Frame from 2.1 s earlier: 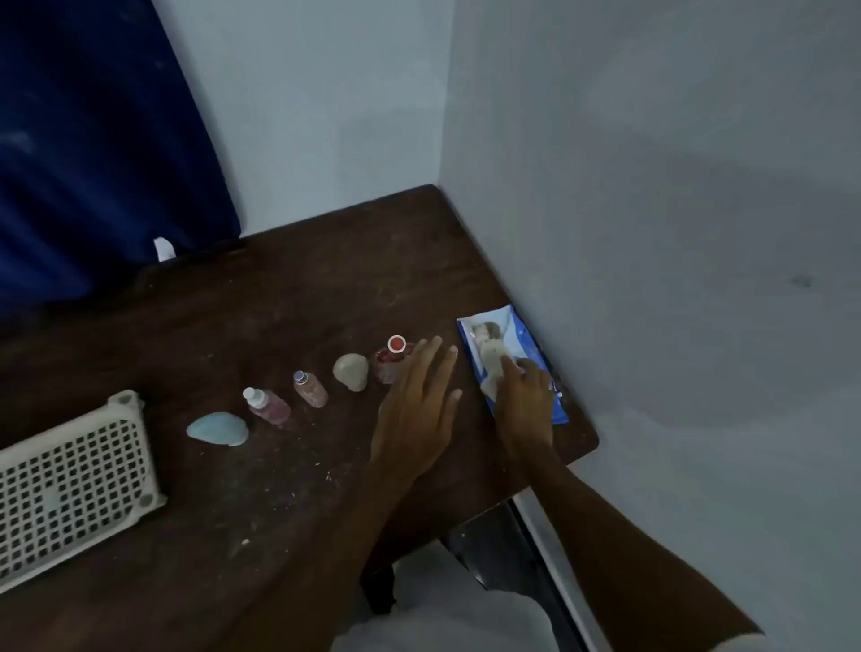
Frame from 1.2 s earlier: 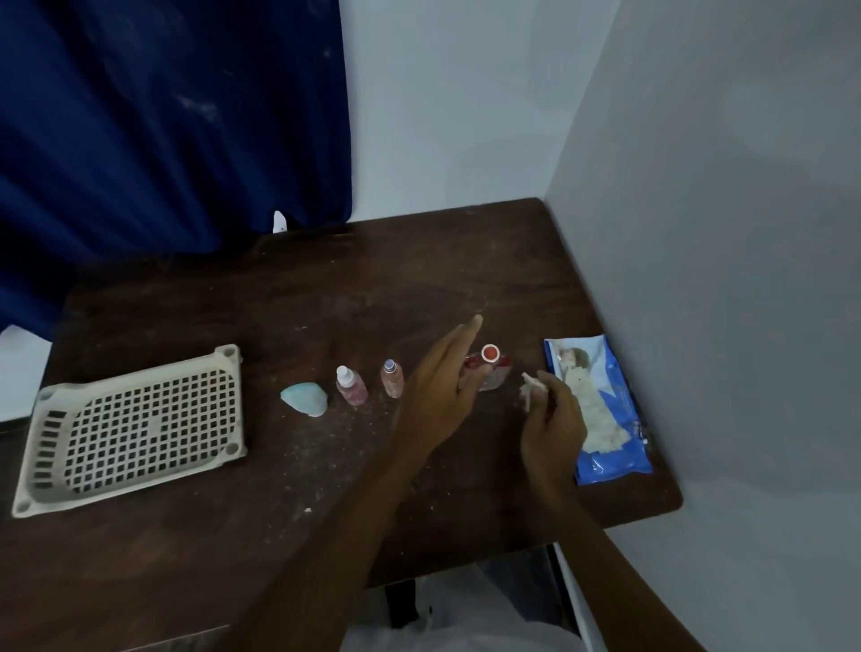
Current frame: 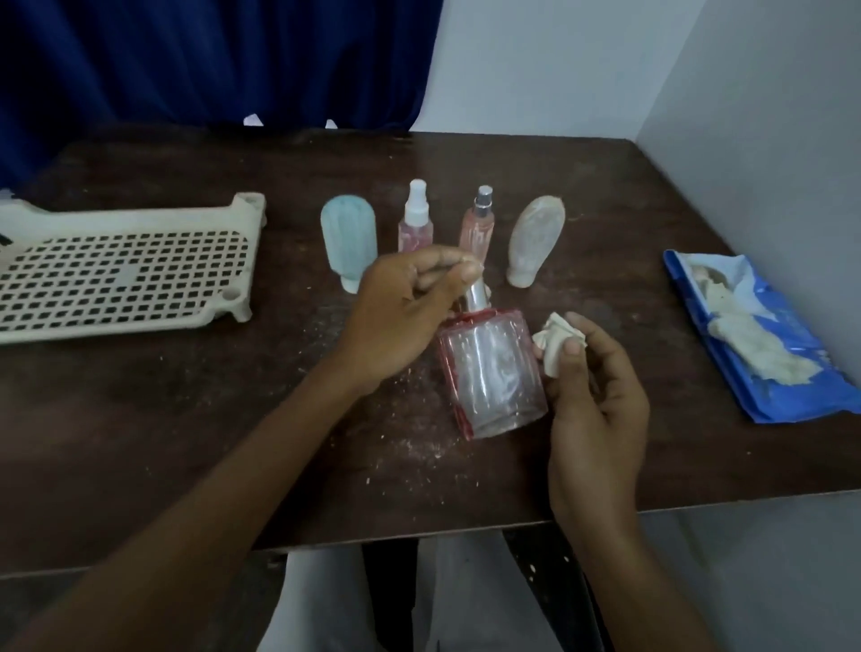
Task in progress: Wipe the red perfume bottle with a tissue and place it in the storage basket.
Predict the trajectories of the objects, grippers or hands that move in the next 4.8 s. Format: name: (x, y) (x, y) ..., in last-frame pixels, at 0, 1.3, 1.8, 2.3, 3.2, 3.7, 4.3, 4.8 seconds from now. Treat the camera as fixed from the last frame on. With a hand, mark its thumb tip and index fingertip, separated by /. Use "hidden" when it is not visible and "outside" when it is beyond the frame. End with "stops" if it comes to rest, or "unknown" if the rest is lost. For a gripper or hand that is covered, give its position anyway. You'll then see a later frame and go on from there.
red glass perfume bottle: (491, 366) (470, 353) (468, 351) (469, 353) (455, 349) (453, 352) (452, 351) (445, 351)
small crumpled white tissue: (557, 341) (493, 312) (495, 310) (492, 314) (479, 302) (466, 298) (465, 296) (440, 304)
left hand: (470, 268)/(477, 259) (457, 244)/(503, 268) (457, 244)/(501, 267) (457, 245)/(500, 267) (450, 239)/(499, 259) stops
right hand: (579, 339)/(572, 314) (510, 333)/(504, 301) (506, 325)/(499, 303) (505, 330)/(503, 306) (487, 349)/(484, 315) (473, 340)/(472, 307) (476, 336)/(471, 306) (458, 352)/(450, 319)

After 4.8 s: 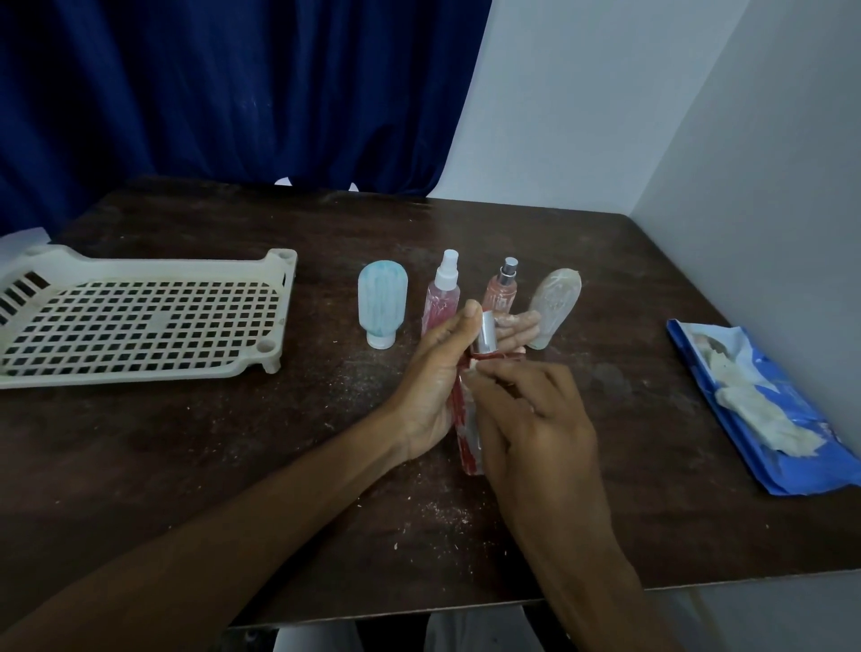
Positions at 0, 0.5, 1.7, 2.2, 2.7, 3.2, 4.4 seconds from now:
small crumpled white tissue: (471, 366) (478, 360) (455, 437) (455, 440) (451, 460) (494, 445) (501, 421)
left hand: (480, 305)/(524, 322) (482, 305)/(527, 324) (457, 297)/(521, 328) (453, 295)/(523, 333) (450, 294)/(515, 330) (454, 292)/(517, 329) (457, 289)/(520, 325)
right hand: (487, 412)/(481, 380) (483, 401)/(480, 374) (471, 455)/(464, 426) (475, 459)/(467, 428) (469, 481)/(459, 450) (515, 457)/(501, 433) (523, 442)/(507, 404)

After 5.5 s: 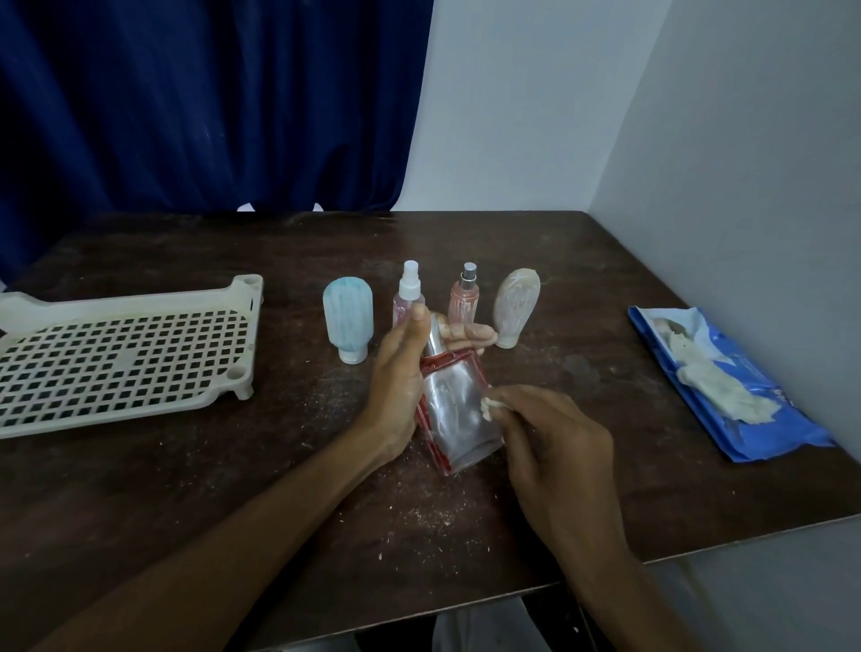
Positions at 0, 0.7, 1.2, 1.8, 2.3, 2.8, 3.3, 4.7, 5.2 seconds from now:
red glass perfume bottle: (457, 407) (452, 406) (455, 401) (462, 408) (471, 419) (465, 414) (458, 415) (453, 411) (456, 395)
small crumpled white tissue: (490, 407) (484, 389) (433, 472) (506, 434) (512, 440) (501, 457) (469, 470) (455, 395) (459, 450)
left hand: (420, 303)/(475, 337) (423, 301)/(459, 337) (423, 298)/(456, 334) (439, 305)/(472, 319) (475, 323)/(472, 312) (436, 308)/(447, 305) (424, 322)/(431, 305) (453, 317)/(454, 320) (446, 321)/(457, 325)
right hand: (502, 415)/(488, 393) (492, 390)/(480, 375) (446, 482)/(435, 461) (513, 442)/(509, 417) (523, 447)/(524, 427) (493, 462)/(499, 445) (479, 476)/(472, 458) (474, 404)/(472, 375) (467, 461)/(465, 435)

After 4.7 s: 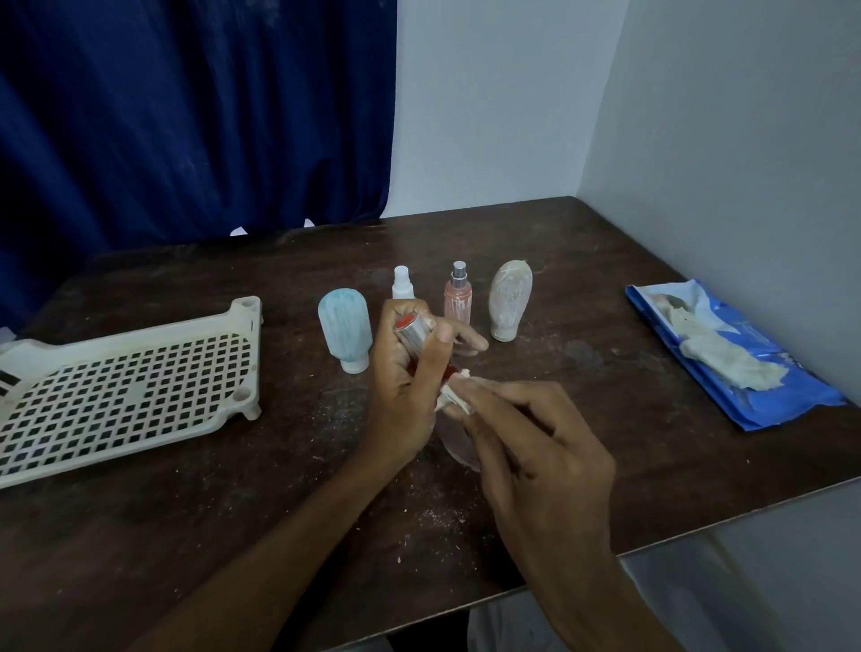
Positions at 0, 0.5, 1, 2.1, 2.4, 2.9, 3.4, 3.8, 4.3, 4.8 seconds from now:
red glass perfume bottle: (455, 410) (458, 394) (460, 388) (449, 410) (449, 409) (453, 406) (459, 405) (456, 405) (451, 406) (449, 401)
small crumpled white tissue: (453, 394) (464, 448) (443, 411) (449, 381) (460, 377) (470, 382) (481, 372) (477, 377) (453, 377) (427, 392)
left hand: (445, 317)/(446, 320) (440, 321)/(451, 324) (414, 312)/(479, 332) (415, 307)/(476, 335) (410, 303)/(472, 335) (413, 304)/(456, 340) (414, 305)/(476, 332) (417, 305)/(473, 331) (415, 308)/(473, 336) (412, 307)/(464, 339)
right hand: (474, 401)/(468, 373) (474, 457)/(469, 432) (454, 422)/(450, 394) (461, 385)/(455, 368) (474, 381)/(466, 367) (480, 381)/(471, 370) (490, 374)/(479, 358) (486, 379)/(475, 363) (465, 382)/(458, 361) (438, 394)/(435, 378)

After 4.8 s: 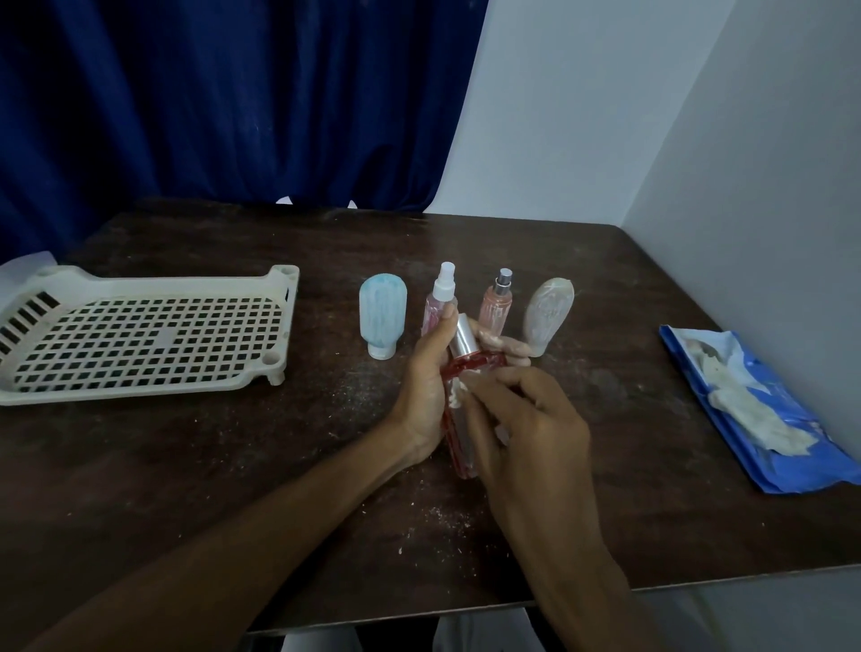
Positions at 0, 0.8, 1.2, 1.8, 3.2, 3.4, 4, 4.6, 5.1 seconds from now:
small crumpled white tissue: (457, 391) (456, 415) (473, 451) (462, 460) (479, 437) (468, 416) (466, 437) (496, 410) (510, 405)
left hand: (456, 305)/(502, 346) (457, 305)/(524, 352) (453, 304)/(481, 346) (442, 305)/(479, 346) (452, 306)/(498, 352) (446, 307)/(501, 351) (452, 304)/(506, 353) (457, 306)/(502, 353) (466, 307)/(497, 353)
right hand: (469, 395)/(467, 379) (461, 429)/(460, 412) (482, 456)/(478, 439) (471, 463)/(466, 447) (494, 441)/(483, 427) (477, 431)/(472, 416) (480, 439)/(466, 431) (511, 410)/(498, 405) (522, 410)/(511, 392)

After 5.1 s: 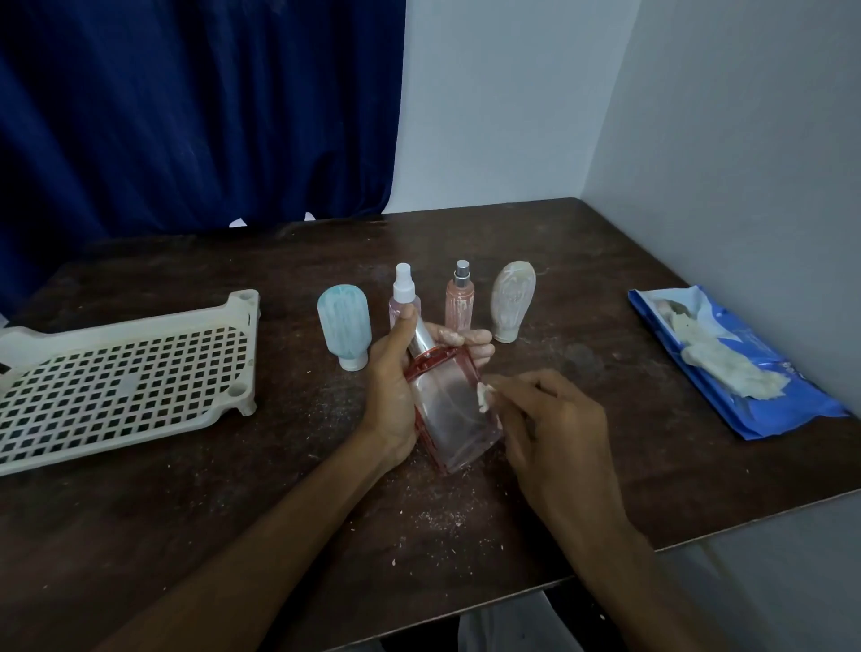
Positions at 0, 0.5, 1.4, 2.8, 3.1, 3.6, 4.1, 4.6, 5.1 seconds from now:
small crumpled white tissue: (484, 397) (461, 402) (527, 401) (479, 443) (495, 428) (478, 378) (473, 364) (513, 415) (529, 419)
left hand: (423, 306)/(463, 347) (418, 307)/(462, 345) (422, 307)/(477, 337) (416, 311)/(443, 345) (416, 309)/(443, 342) (428, 310)/(456, 346) (430, 311)/(469, 349) (469, 315)/(472, 347) (485, 416)/(450, 347)
right hand: (497, 399)/(484, 384) (476, 405)/(465, 397) (544, 390)/(532, 367) (479, 459)/(473, 436) (502, 445)/(498, 422) (490, 384)/(482, 363) (489, 373)/(475, 360) (528, 411)/(521, 394) (546, 412)/(537, 395)

